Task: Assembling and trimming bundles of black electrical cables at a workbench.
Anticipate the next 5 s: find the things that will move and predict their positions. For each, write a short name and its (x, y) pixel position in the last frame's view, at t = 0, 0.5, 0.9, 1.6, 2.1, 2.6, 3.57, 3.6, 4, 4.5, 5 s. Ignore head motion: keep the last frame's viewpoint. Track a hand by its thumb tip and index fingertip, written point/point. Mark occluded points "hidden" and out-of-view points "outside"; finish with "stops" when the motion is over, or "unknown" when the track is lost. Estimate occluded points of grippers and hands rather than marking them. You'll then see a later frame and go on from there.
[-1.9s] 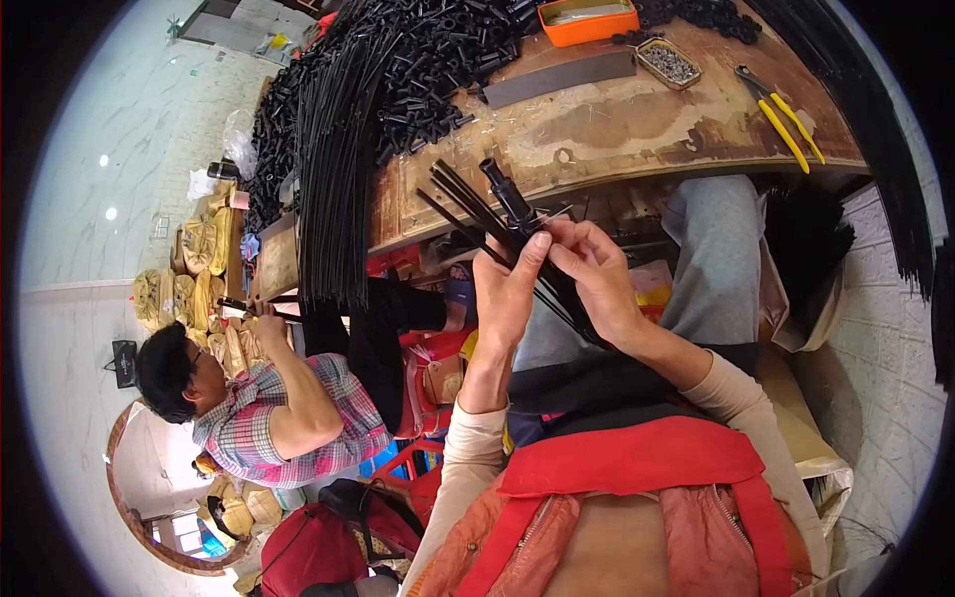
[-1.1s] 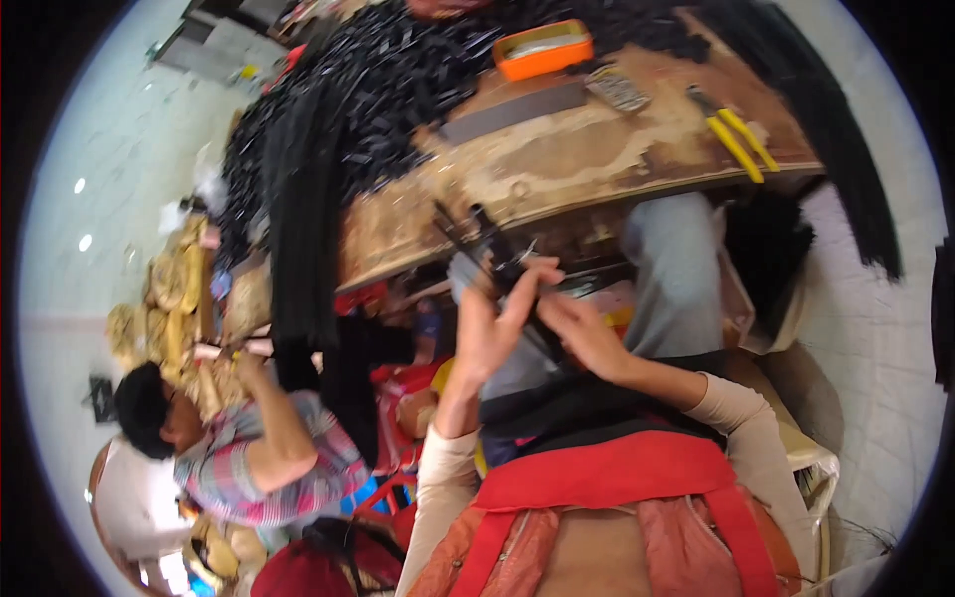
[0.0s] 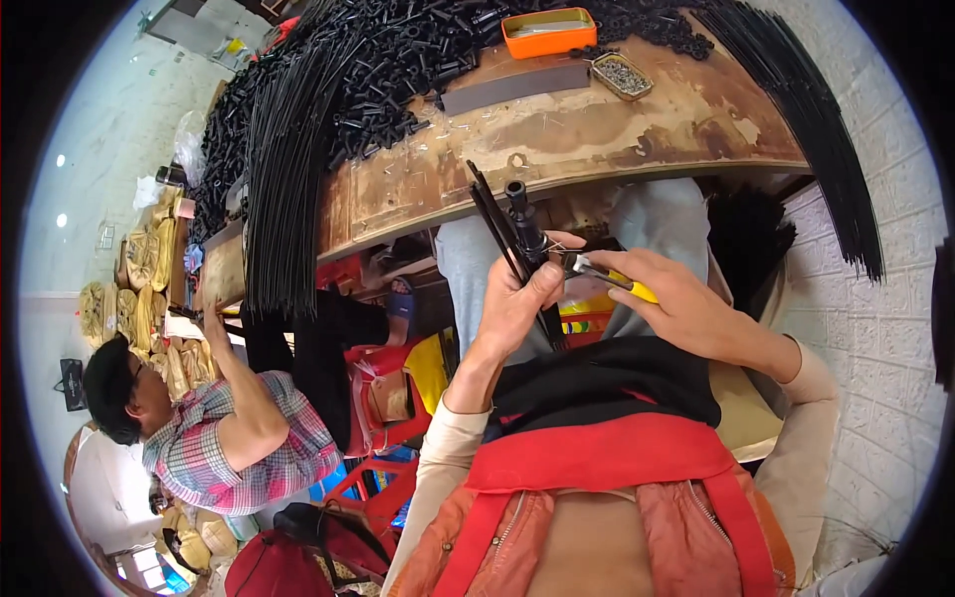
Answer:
bundle of black rods with plastic hub: (530, 254) (530, 254) (530, 258) (551, 260) (542, 243) (526, 256) (533, 262) (533, 263) (541, 255) (525, 247) (528, 255)
yellow-handled cutting pliers: (615, 278) (615, 271) (609, 271) (631, 310) (619, 272) (598, 295) (613, 288) (612, 289) (626, 279) (611, 256) (619, 259)
left hand: (557, 265)/(571, 240) (565, 264)/(577, 238) (563, 268)/(575, 233) (575, 279)/(599, 243) (566, 255)/(585, 219) (552, 270)/(574, 241) (558, 275)/(565, 269) (558, 275)/(564, 270) (570, 264)/(567, 271) (549, 252)/(548, 255) (561, 267)/(553, 272)
right hand: (620, 296)/(597, 259) (649, 284)/(611, 239) (632, 266)/(597, 221) (650, 345)/(645, 317) (646, 307)/(649, 267) (614, 300)/(606, 309) (617, 306)/(639, 317) (614, 305)/(637, 319) (623, 288)/(654, 300) (645, 261)/(608, 213) (650, 269)/(617, 212)

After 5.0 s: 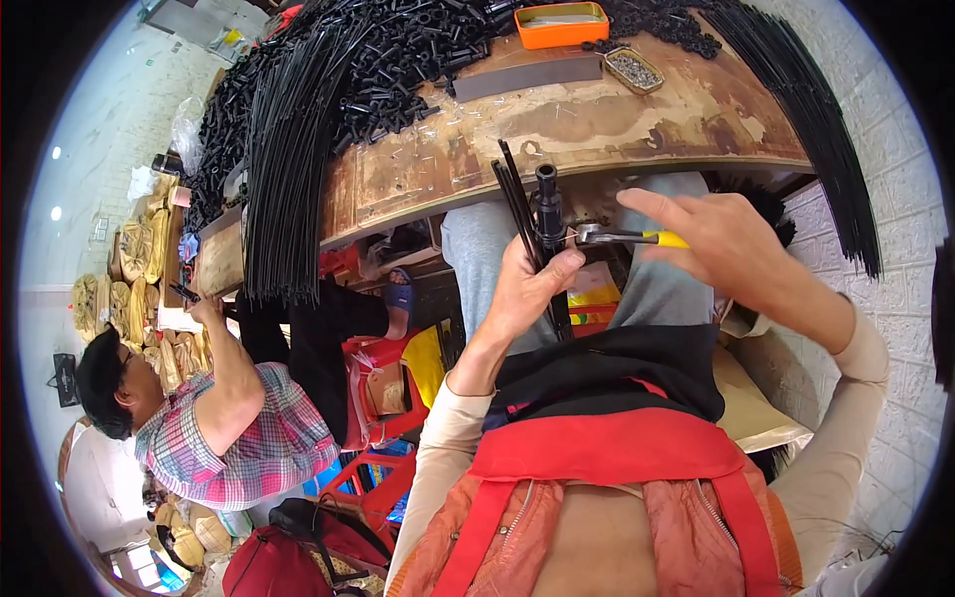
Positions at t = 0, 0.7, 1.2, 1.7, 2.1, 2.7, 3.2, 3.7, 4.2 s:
bundle of black rods with plastic hub: (543, 239) (559, 253) (569, 252) (646, 241) (700, 259) (713, 268) (692, 255) (616, 226) (614, 223)
yellow-handled cutting pliers: (642, 239) (656, 292) (662, 296) (708, 241) (730, 237) (724, 236) (728, 227) (706, 194) (680, 140)
left hand: (576, 251)/(568, 256) (591, 269)/(583, 264) (599, 279)/(591, 274) (633, 252)/(636, 194) (671, 287)/(680, 217) (692, 271)/(707, 219) (683, 269)/(686, 207) (622, 234)/(610, 187) (621, 228)/(608, 197)
right hand: (663, 254)/(634, 197) (674, 349)/(656, 296) (678, 363)/(663, 319) (679, 250)/(685, 229) (709, 243)/(699, 226) (710, 247)/(709, 237) (703, 222)/(693, 207) (687, 208)/(671, 190) (634, 187)/(644, 133)

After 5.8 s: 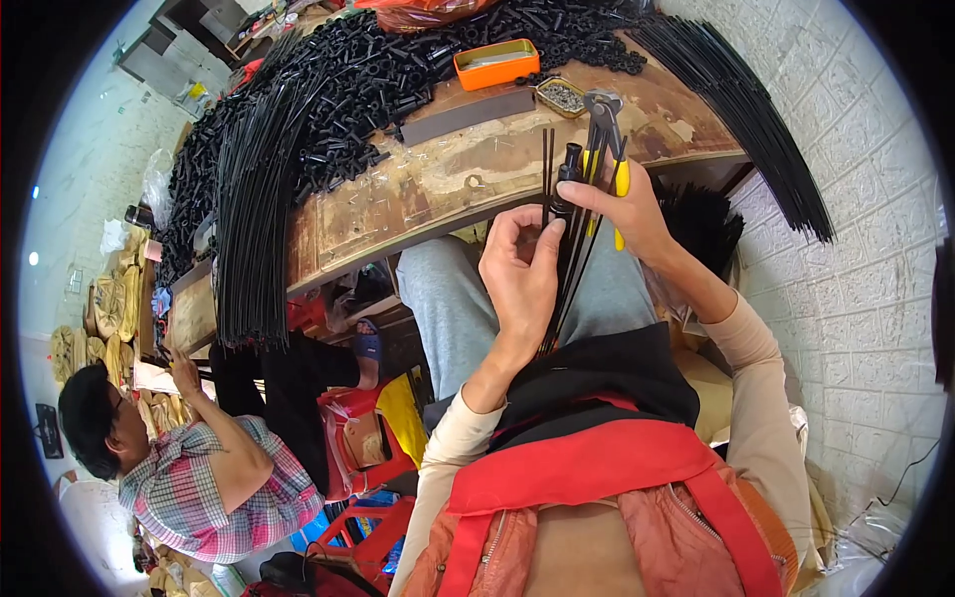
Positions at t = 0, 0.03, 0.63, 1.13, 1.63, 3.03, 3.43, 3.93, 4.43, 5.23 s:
bundle of black rods with plastic hub: (569, 245) (569, 245) (571, 248) (563, 258) (553, 252) (470, 277) (480, 284) (476, 282) stops
yellow-handled cutting pliers: (607, 158) (607, 159) (613, 163) (609, 166) (597, 157) (550, 267) (575, 304) (578, 298) (582, 304) (554, 285)
left hand: (560, 227)/(551, 222) (559, 226)/(550, 221) (556, 224)/(550, 224) (553, 239)/(542, 232) (541, 230)/(536, 214) (462, 238)/(518, 238) (430, 244)/(529, 258) (512, 300)/(527, 253) (493, 280)/(521, 248) (430, 246)/(501, 265)
right hand: (568, 192)/(570, 176) (568, 193)/(570, 177) (568, 196)/(576, 181) (569, 206)/(566, 185) (562, 198)/(563, 174) (571, 264)/(544, 229) (593, 349)/(578, 309) (598, 347)/(584, 304) (598, 336)/(575, 319) (552, 302)/(560, 310)

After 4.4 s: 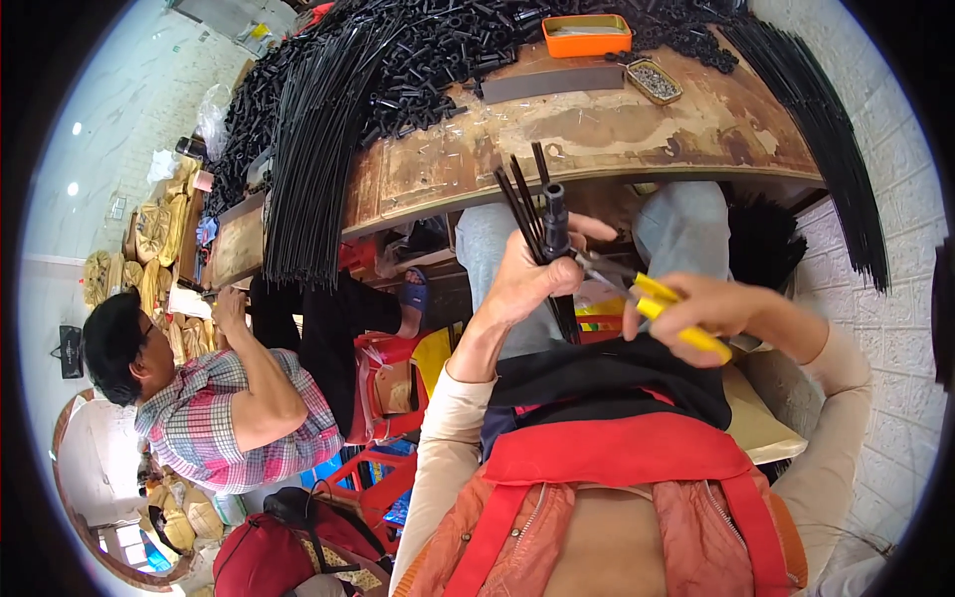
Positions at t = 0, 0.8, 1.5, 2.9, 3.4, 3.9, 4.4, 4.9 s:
bundle of black rods with plastic hub: (551, 248) (545, 248) (549, 226) (553, 239) (553, 243) (551, 229) (552, 240) (557, 238)
yellow-handled cutting pliers: (648, 298) (622, 273) (628, 252) (681, 57) (696, 76) (692, 139) (644, 222) (632, 224)
left hand: (568, 259)/(596, 229) (505, 212)/(573, 243) (518, 194)/(577, 223) (535, 220)/(588, 230) (532, 222)/(585, 230) (533, 199)/(584, 213) (524, 211)/(593, 210) (535, 218)/(594, 212)
right hand: (658, 335)/(637, 312) (619, 291)/(623, 299) (625, 272)/(638, 272) (666, 74)/(664, 70) (673, 75)/(664, 74) (660, 154)/(662, 150) (603, 240)/(606, 222) (598, 237)/(600, 221)

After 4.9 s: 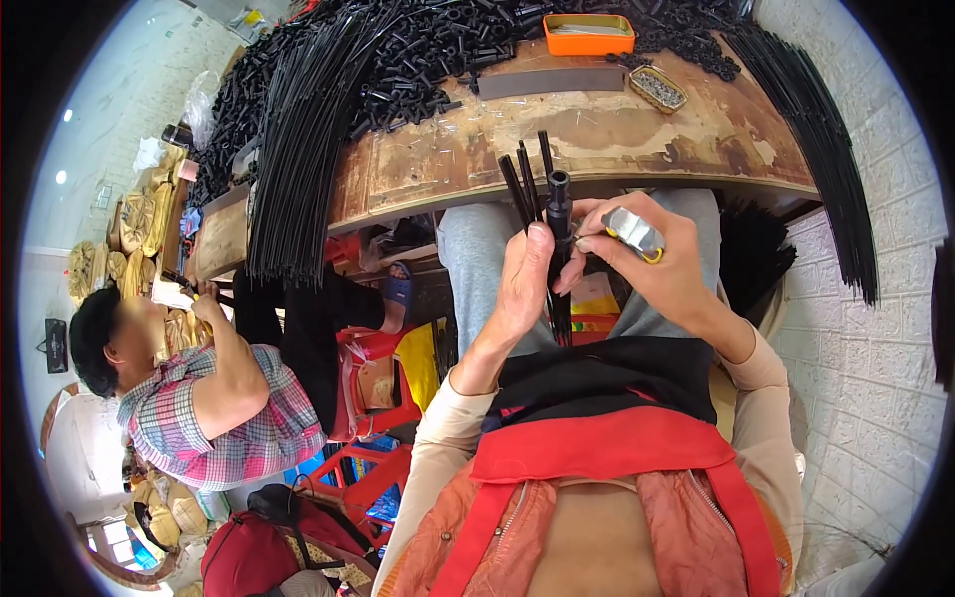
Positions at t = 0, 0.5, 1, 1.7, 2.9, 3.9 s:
bundle of black rods with plastic hub: (554, 243) (551, 242) (564, 243) (569, 243) (715, 255) (593, 270)
yellow-handled cutting pliers: (633, 234) (618, 184) (640, 272) (654, 260) (664, 137) (664, 137)
left hand: (532, 223)/(591, 217) (523, 209)/(588, 195) (537, 211)/(589, 241) (545, 222)/(595, 246) (530, 249)/(568, 237) (598, 259)/(588, 246)
right hand: (595, 243)/(598, 228) (603, 227)/(604, 211) (642, 282)/(622, 254) (658, 286)/(650, 266) (835, 278)/(848, 244) (606, 261)/(615, 240)

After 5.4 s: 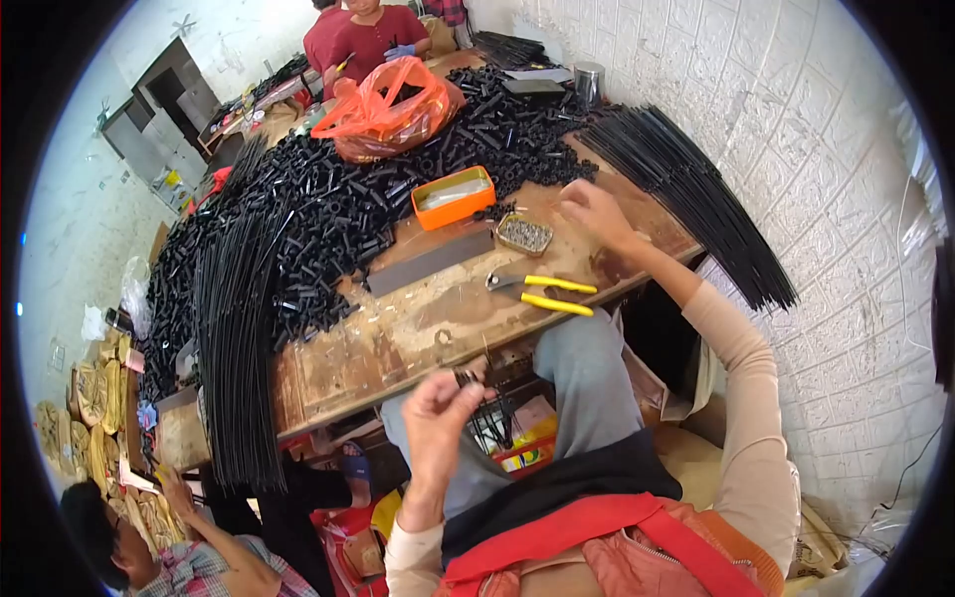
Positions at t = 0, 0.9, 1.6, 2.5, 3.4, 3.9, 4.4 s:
bundle of black rods with plastic hub: (485, 418) (507, 429) (509, 455) (530, 449) (452, 442) stops
small black plastic ring cap: hidden (495, 316) (512, 392) (534, 395) (402, 392) (397, 388) (398, 398)
left hand: (477, 388)/(474, 375) (517, 397)/(515, 373) (512, 419)/(511, 390) (520, 412)/(527, 397) (429, 415)/(394, 384) (418, 398)/(402, 379) (415, 399)/(408, 370)
right hand: (562, 211)/(563, 201) (509, 325)/(496, 312) (521, 385)/(511, 376) (549, 419)/(542, 394) (460, 436)/(453, 428) (445, 428)/(442, 424) (463, 420)/(467, 415)

